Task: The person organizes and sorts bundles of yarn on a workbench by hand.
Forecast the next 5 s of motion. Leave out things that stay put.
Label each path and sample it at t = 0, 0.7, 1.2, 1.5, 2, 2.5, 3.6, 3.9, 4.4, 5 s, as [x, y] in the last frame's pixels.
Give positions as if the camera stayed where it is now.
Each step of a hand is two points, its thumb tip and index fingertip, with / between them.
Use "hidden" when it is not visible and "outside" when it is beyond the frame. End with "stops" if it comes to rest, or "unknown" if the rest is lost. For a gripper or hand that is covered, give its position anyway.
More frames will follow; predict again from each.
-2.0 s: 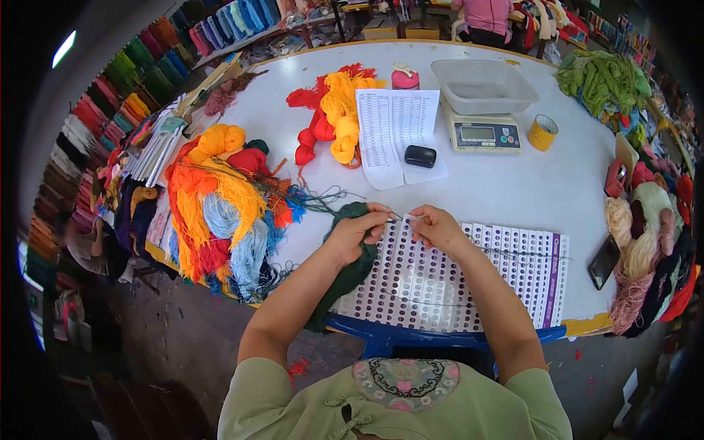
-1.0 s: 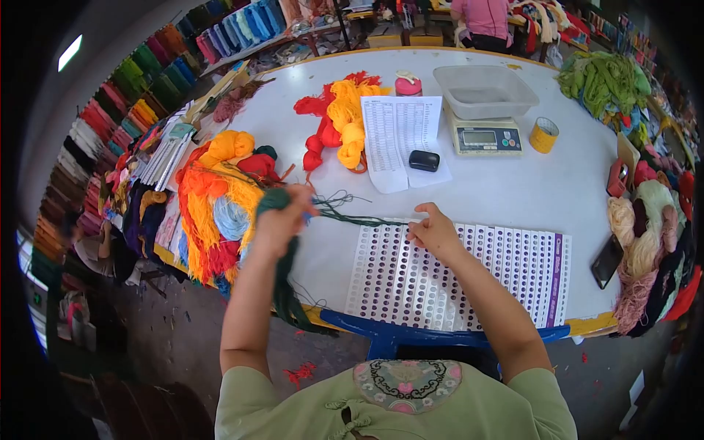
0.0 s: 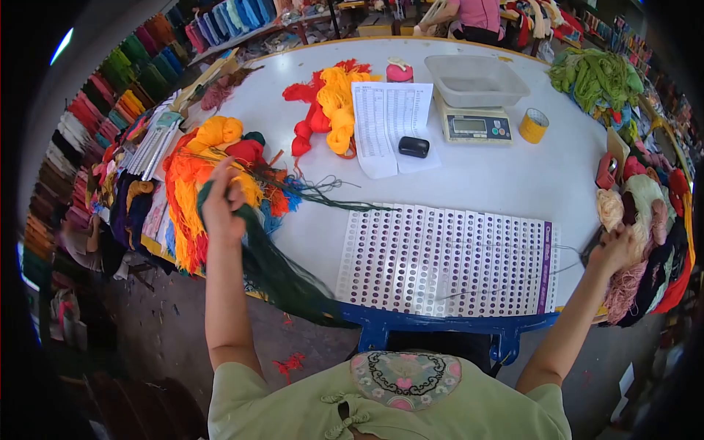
dark green yarn bundle: [264, 258] [367, 238] [371, 248] [351, 249] [280, 244] [376, 262] [377, 262] [378, 263] [282, 248] [379, 243]
dark green yarn strand: [539, 246] [494, 237] [490, 238] [430, 217] [356, 205] hidden hidden hidden hidden hidden
dark green yarn strand: hidden hidden hidden hidden hidden hidden hidden hidden [547, 242] [497, 233]
left hand: [232, 168]/[241, 160] [409, 207]/[412, 208] [412, 214]/[421, 214] [392, 206]/[387, 214] [292, 165]/[294, 164] [383, 192]/[422, 196] [403, 202]/[416, 201] [399, 201]/[408, 205] [237, 167]/[247, 158] [418, 208]/[418, 203]
right hand: [620, 223]/[619, 218] [420, 205]/[420, 206] [416, 209]/[415, 205] [417, 206]/[416, 208] [416, 208]/[417, 204] [403, 221]/[401, 221] [416, 216]/[417, 214] [426, 213]/[424, 213] [628, 222]/[627, 221] [431, 209]/[432, 209]

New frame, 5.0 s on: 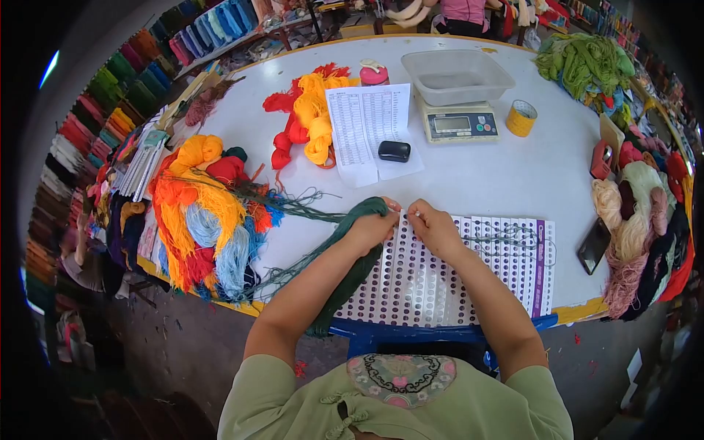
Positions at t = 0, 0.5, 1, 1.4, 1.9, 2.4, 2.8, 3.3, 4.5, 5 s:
dark green yarn bundle: [361, 255] [354, 260] [353, 237] [260, 258] [346, 286] [340, 287] [279, 272] [357, 236] [362, 237] [274, 258]
dark green yarn strand: [484, 239] [486, 245] [486, 244] [333, 204] hidden hidden hidden hidden hidden hidden
dark green yarn strand: hidden hidden hidden hidden hidden [403, 200] [543, 247] [502, 238] [500, 243] [344, 198]
left hand: [399, 217]/[400, 212] [378, 204]/[381, 206] [402, 221]/[400, 219] [220, 174]/[227, 172] [330, 216]/[387, 197] [334, 205]/[363, 204] [268, 179]/[275, 171] [411, 219]/[413, 210] [420, 237]/[417, 236] [242, 164]/[250, 164]
right hand: [412, 218]/[414, 218] [410, 218]/[409, 217] [411, 218]/[410, 215] [410, 215]/[410, 217] [364, 242]/[363, 231] [468, 205]/[464, 202] [601, 209]/[596, 205] [426, 217]/[429, 214] [421, 220]/[421, 217] [423, 217]/[423, 221]

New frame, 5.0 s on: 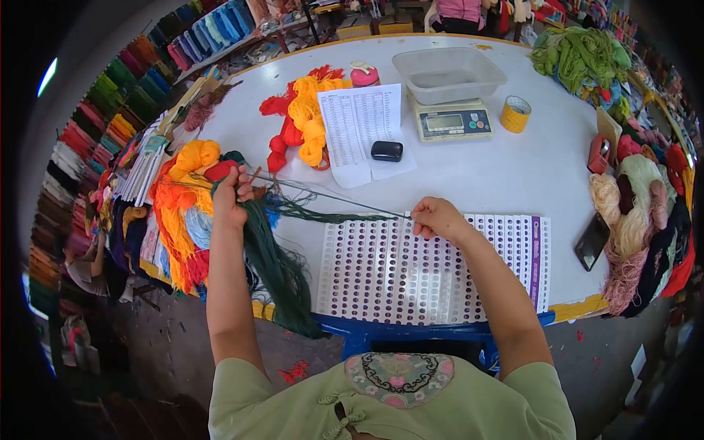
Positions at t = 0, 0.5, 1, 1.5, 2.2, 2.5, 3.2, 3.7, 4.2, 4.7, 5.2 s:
dark green yarn bundle: [269, 258] [339, 280] [359, 292] [294, 267] [378, 253] [372, 256] [343, 262] [298, 269] [359, 297] [271, 272] [375, 229]
dark green yarn strand: hidden hidden hidden [531, 258] [503, 243] [505, 244] [395, 213] hidden hidden hidden hidden
dark green yarn strand: hidden hidden hidden hidden hidden hidden hidden hidden hidden [542, 249] [510, 239]
left hand: [237, 167]/[245, 167] [302, 220]/[376, 185] [353, 218]/[400, 199] [297, 183]/[303, 171] [416, 217]/[417, 218] [403, 210]/[406, 209] [367, 205]/[363, 217] [299, 193]/[324, 189] [359, 242]/[400, 211] [195, 182]/[211, 170] [424, 219]/[420, 209]
right hand: [414, 216]/[415, 219] [365, 231]/[366, 219] [405, 221]/[400, 223] [597, 204]/[592, 201] [426, 215]/[427, 216] [426, 217]/[422, 217] [422, 214]/[422, 219] [413, 218]/[411, 214] [388, 246]/[385, 246] [627, 224]/[627, 232] [437, 218]/[438, 218]

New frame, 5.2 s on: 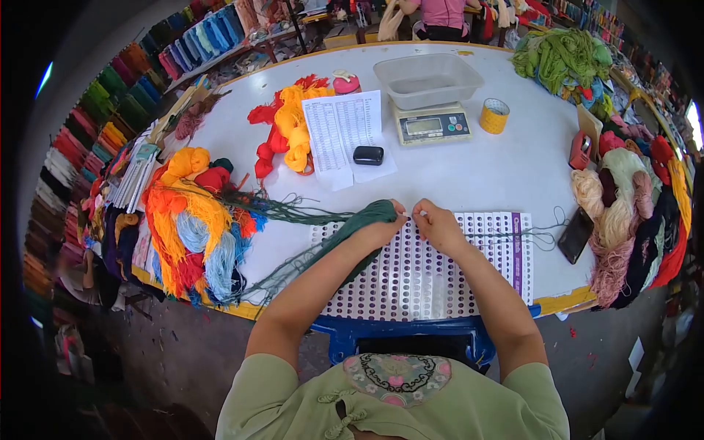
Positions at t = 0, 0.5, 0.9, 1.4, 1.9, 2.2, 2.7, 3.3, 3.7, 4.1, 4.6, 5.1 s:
dark green yarn bundle: [357, 229] [357, 226] [368, 258] [301, 253] [359, 271] [360, 277] [367, 273] [357, 257] [373, 237] [373, 243] [373, 238] [284, 258]
dark green yarn strand: [489, 234] [498, 230] [493, 233] [344, 195] hidden hidden hidden hidden hidden hidden hidden hidden
dark green yarn strand: hidden hidden hidden hidden hidden hidden hidden [535, 240] [500, 233] [507, 231] [510, 230] [355, 208]
left hand: [404, 218]/[400, 209] [404, 216]/[404, 217] [412, 230]/[419, 225] [278, 173]/[274, 181] [375, 219]/[391, 209] [366, 212]/[397, 211] [364, 208]/[401, 204] [391, 205]/[393, 198] [415, 215]/[417, 214] [407, 205]/[408, 208] [422, 227]/[422, 226] [281, 180]/[284, 180]
right hand: [416, 216]/[417, 216] [418, 214]/[415, 215] [415, 217]/[413, 216] [415, 213]/[415, 217] [373, 236]/[372, 233] [392, 235]/[389, 235] [419, 220]/[415, 219] [491, 209]/[487, 205] [427, 216]/[430, 216] stops

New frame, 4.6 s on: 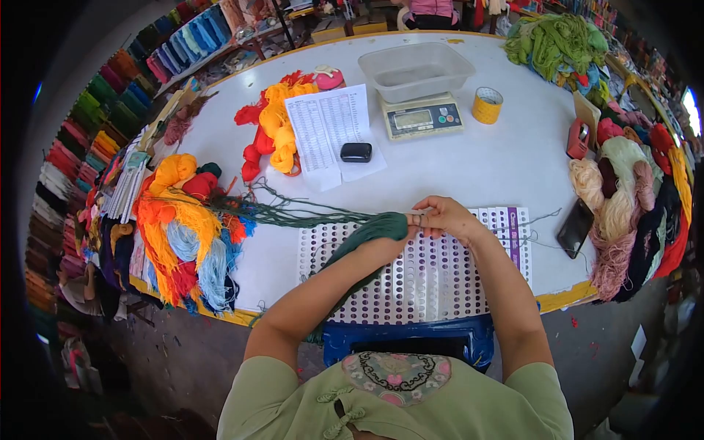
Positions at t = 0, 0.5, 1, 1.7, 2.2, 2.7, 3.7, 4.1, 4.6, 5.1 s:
dark green yarn bundle: [363, 240] [273, 264] [360, 283] [366, 280] [279, 273] [371, 238] [389, 266] [330, 277] [352, 301] [370, 301]
dark green yarn strand: [506, 228] [342, 210] hidden hidden hidden hidden hidden hidden hidden hidden
dark green yarn strand: hidden hidden hidden hidden [478, 203] [507, 226] [517, 226] [373, 203] hidden hidden
left hand: [413, 227]/[414, 226] [264, 185]/[268, 184] [352, 223]/[403, 213] [387, 228]/[393, 226] [228, 195]/[234, 192] [422, 222]/[418, 212] [429, 231]/[435, 228] [309, 184]/[303, 198] [364, 223]/[377, 209] [368, 234]/[414, 228]
right hand: [417, 217]/[417, 214] [416, 214]/[417, 213] [381, 241]/[380, 239] [407, 234]/[405, 238] [611, 204]/[612, 214] [434, 215]/[435, 214] [432, 221]/[431, 213] [431, 214]/[432, 218] [388, 242]/[388, 239] [389, 261]/[388, 261]

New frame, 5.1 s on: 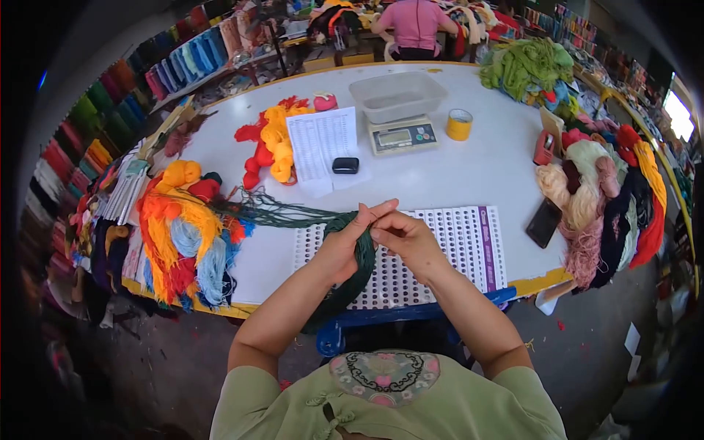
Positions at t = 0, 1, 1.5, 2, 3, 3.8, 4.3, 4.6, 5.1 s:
dark green yarn bundle: [361, 264] [291, 270] [354, 240] [364, 225] [370, 228] [284, 249] [370, 256] [372, 255] [362, 263]
dark green yarn strand: hidden [440, 255] [505, 225] [493, 227] [494, 226] [357, 209] hidden hidden hidden
left hand: [359, 204]/[394, 206] [251, 207]/[276, 211] [380, 178]/[384, 179] [407, 216]/[403, 211] [420, 220]/[427, 216] [295, 175]/[301, 178] [371, 201]/[403, 192] [374, 198]/[406, 196] [375, 201]/[390, 210]
right hand: [375, 231]/[374, 233] [519, 205]/[514, 206] [437, 203]/[436, 204] [421, 211]/[422, 212] [421, 214]/[420, 209] [417, 213]/[416, 211] [390, 215]/[389, 215] [396, 215]/[392, 215] [445, 196]/[444, 197]

